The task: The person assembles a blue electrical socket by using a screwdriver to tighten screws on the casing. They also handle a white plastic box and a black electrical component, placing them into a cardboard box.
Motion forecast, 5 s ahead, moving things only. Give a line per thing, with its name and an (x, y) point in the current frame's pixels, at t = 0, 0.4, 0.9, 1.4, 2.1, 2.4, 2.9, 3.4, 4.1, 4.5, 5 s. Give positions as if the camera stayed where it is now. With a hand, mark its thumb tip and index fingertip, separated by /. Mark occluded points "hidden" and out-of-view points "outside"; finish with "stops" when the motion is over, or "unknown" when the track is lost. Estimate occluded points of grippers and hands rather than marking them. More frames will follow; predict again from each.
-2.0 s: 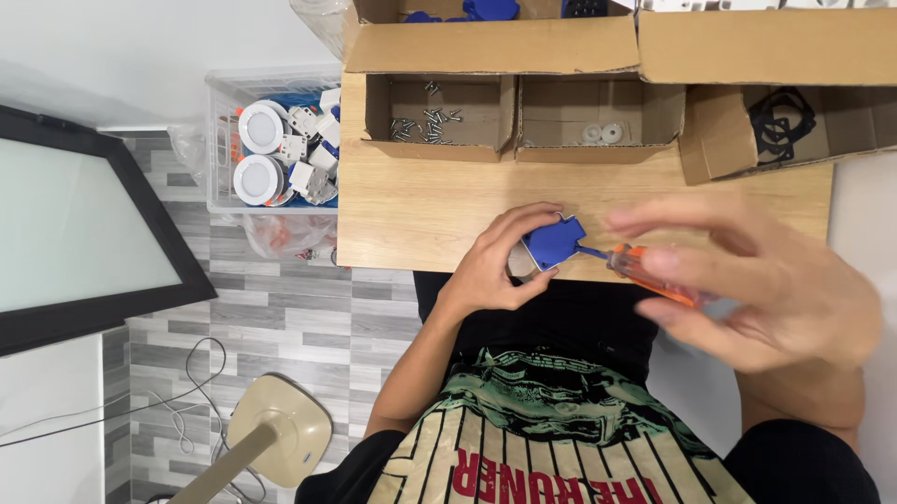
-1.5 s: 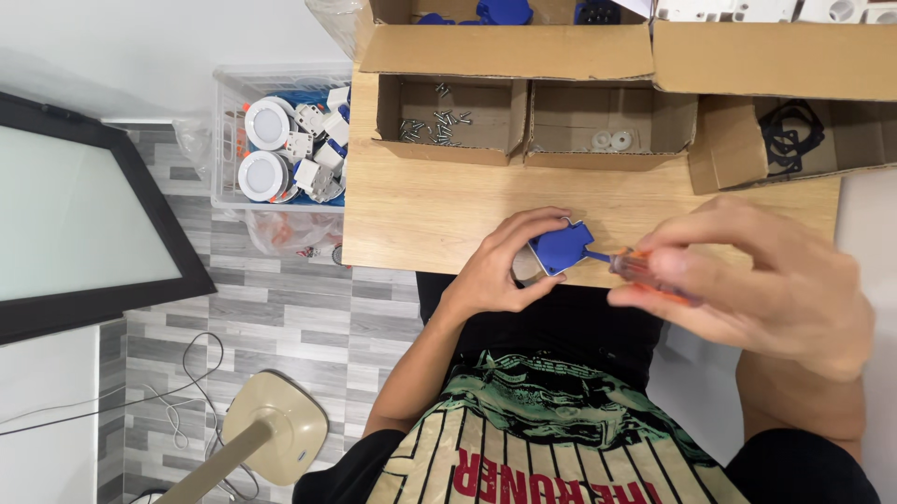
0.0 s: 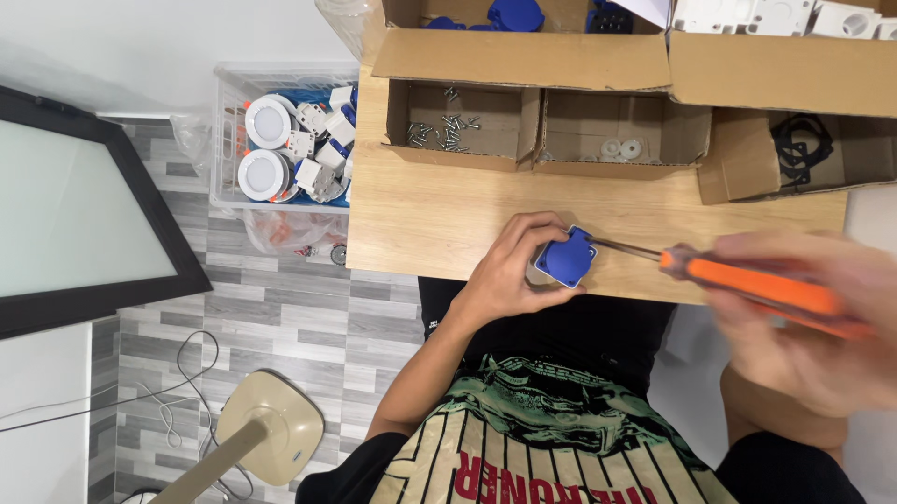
orange-handled screwdriver: (687, 263) (594, 152) (541, 121) (614, 151) (653, 318) (649, 329) (654, 355) (664, 371) (700, 362) (649, 344) (672, 372)
small silver screw: hidden hidden (466, 111) (473, 108) (497, 284) (502, 301) (506, 321) (514, 350) (594, 375) (591, 358) (599, 377)
left hand: (582, 295)/(565, 236) (583, 294)/(565, 235) (582, 292)/(565, 234) (582, 312)/(564, 234) (495, 287)/(489, 268) (501, 304)/(495, 298) (504, 320)/(503, 314) (513, 348)/(508, 343) (553, 303)/(595, 257) (552, 299)/(588, 254) (564, 303)/(584, 254)
right hand: (686, 263)/(709, 232) (626, 176)/(679, 161) (557, 140)/(585, 125) (665, 172)/(749, 170) (720, 343)/(786, 345) (714, 358)/(772, 350) (721, 389)/(781, 381) (732, 399)/(786, 392) (755, 367)/(830, 358) (657, 344)/(702, 310) (694, 369)/(708, 336)

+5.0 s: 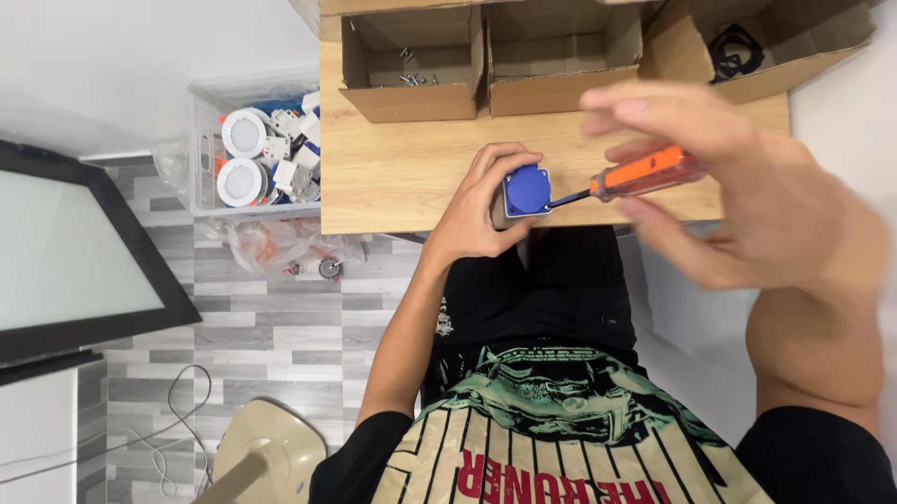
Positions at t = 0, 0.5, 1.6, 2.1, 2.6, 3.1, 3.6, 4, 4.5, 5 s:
orange-handled screwdriver: (611, 183) (605, 169) (597, 193) stops
right hand: (636, 191)/(627, 112) (564, 182)/(623, 88) (602, 217)/(612, 159) (633, 217)/(615, 169) (645, 211)/(612, 178) (597, 232)/(621, 183) (599, 215)/(623, 157) (629, 207)/(614, 173) (607, 224)/(623, 172) (593, 212)/(608, 171)

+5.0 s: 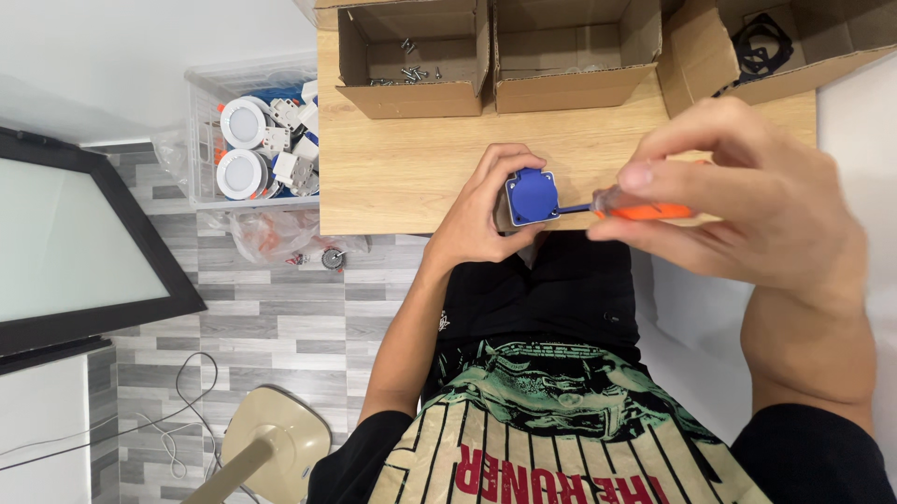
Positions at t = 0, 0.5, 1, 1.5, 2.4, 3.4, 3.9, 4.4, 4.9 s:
orange-handled screwdriver: (608, 204) (607, 206) (608, 212) (598, 203) (604, 194) (597, 207) (594, 216) (618, 169) (670, 166)
small silver screw: (555, 213) (554, 213) (555, 212) (552, 213) (550, 212) (556, 210) (564, 207) (570, 200) (560, 201)
left hand: (542, 223)/(544, 167) (541, 224)/(544, 166) (541, 225)/(544, 167) (541, 225)/(544, 167) (542, 225)/(543, 167) (545, 225)/(546, 168) (548, 228)/(548, 170) (560, 229)/(533, 171) (559, 226)/(525, 165)
right hand: (604, 223)/(623, 181) (644, 222)/(633, 187) (668, 224)/(636, 180) (596, 223)/(626, 166) (616, 212)/(630, 144) (573, 244)/(605, 179) (602, 234)/(601, 205) (570, 171)/(668, 107) (684, 186)/(735, 130)

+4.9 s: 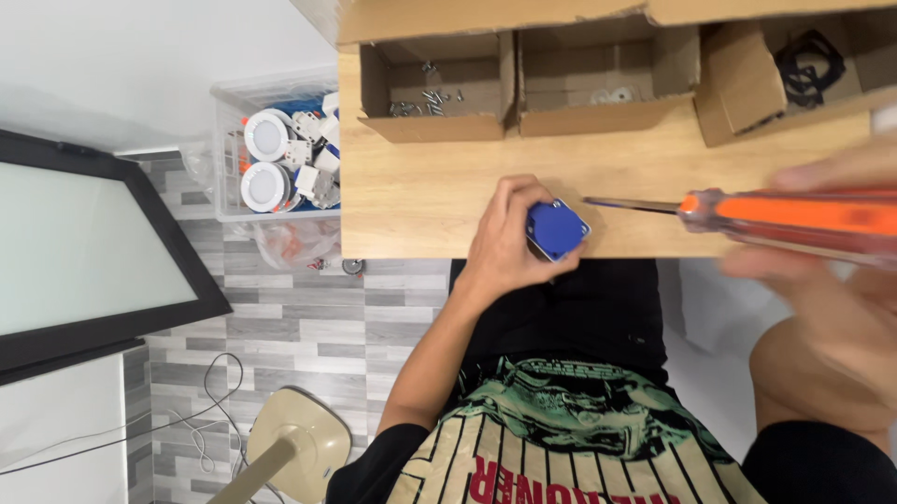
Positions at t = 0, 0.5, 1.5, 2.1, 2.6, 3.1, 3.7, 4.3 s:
blue and white electrical socket: (555, 231) (561, 216) (559, 209) (553, 219) stops
orange-handled screwdriver: (704, 210) (538, 68) (575, 71) (711, 219) (704, 271) (684, 283) (727, 294) (743, 250)
small silver screw: (583, 230) (568, 189) (569, 183) (564, 196) (564, 196) (564, 196) (564, 196) hidden
small silver screw: hidden hidden (433, 64) (480, 211) (492, 265) (503, 283) (540, 303) (581, 270)
left hand: (581, 254)/(546, 193) (582, 237)/(558, 181) (585, 247)/(552, 172) (477, 234)/(464, 210) (494, 265)/(487, 259) (496, 283)/(493, 279) (559, 333)/(548, 296) (540, 253)/(562, 212)
right hand: (718, 231)/(777, 176) (565, 94)/(605, 59) (615, 83)/(708, 47) (805, 248)/outside (789, 296)/(894, 266) (750, 300)/(849, 270) (808, 308)/(782, 257) (811, 247)/outside

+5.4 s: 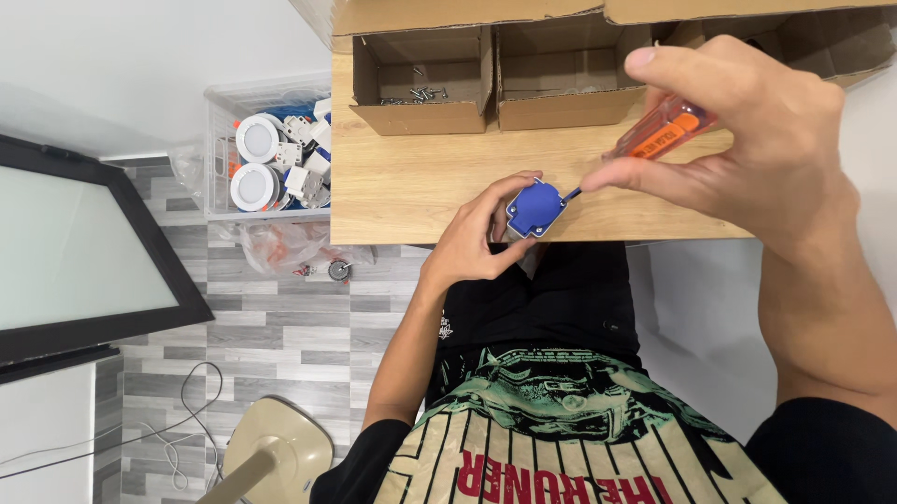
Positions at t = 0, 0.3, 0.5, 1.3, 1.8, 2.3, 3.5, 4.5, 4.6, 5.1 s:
orange-handled screwdriver: (626, 154) (624, 166) (626, 156) (622, 168) (615, 174) (619, 179) (603, 170) (605, 178) stops
right hand: (578, 177)/(639, 73) (649, 168)/(644, 81) (607, 164)/(642, 76) (621, 193)/(642, 116) (619, 181)/(627, 113) (595, 208)/(631, 119) (567, 195)/(616, 114) (611, 197)/(623, 133) (596, 202)/(619, 142) (626, 204)/(625, 128)

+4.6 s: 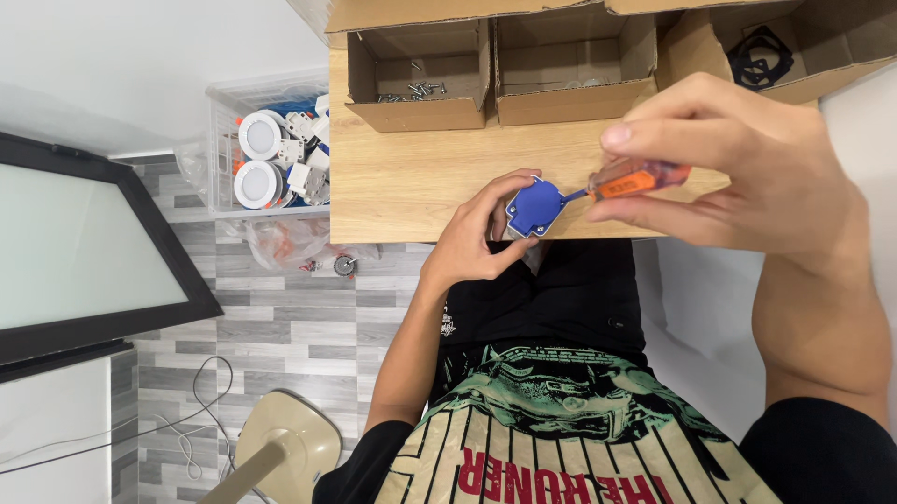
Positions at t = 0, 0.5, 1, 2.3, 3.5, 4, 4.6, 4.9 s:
blue and white electrical socket: (533, 210) (534, 209) (534, 209) (532, 211) (538, 165) (538, 162) (548, 181) (548, 183)
orange-handled screwdriver: (605, 185) (602, 183) (595, 182) (646, 191) (604, 155) (595, 146) stops
left hand: (533, 242)/(532, 186) (533, 243)/(533, 185) (533, 242)/(534, 184) (534, 244)/(533, 184) (549, 191)/(523, 134) (535, 189)/(530, 161) (558, 228)/(526, 137) (553, 214)/(545, 151)
right hand: (593, 204)/(615, 143) (624, 206)/(620, 129) (623, 193)/(614, 129) (679, 202)/(804, 114) (627, 171)/(658, 167) (596, 185)/(618, 156) (558, 204)/(576, 153) (563, 212)/(575, 145)

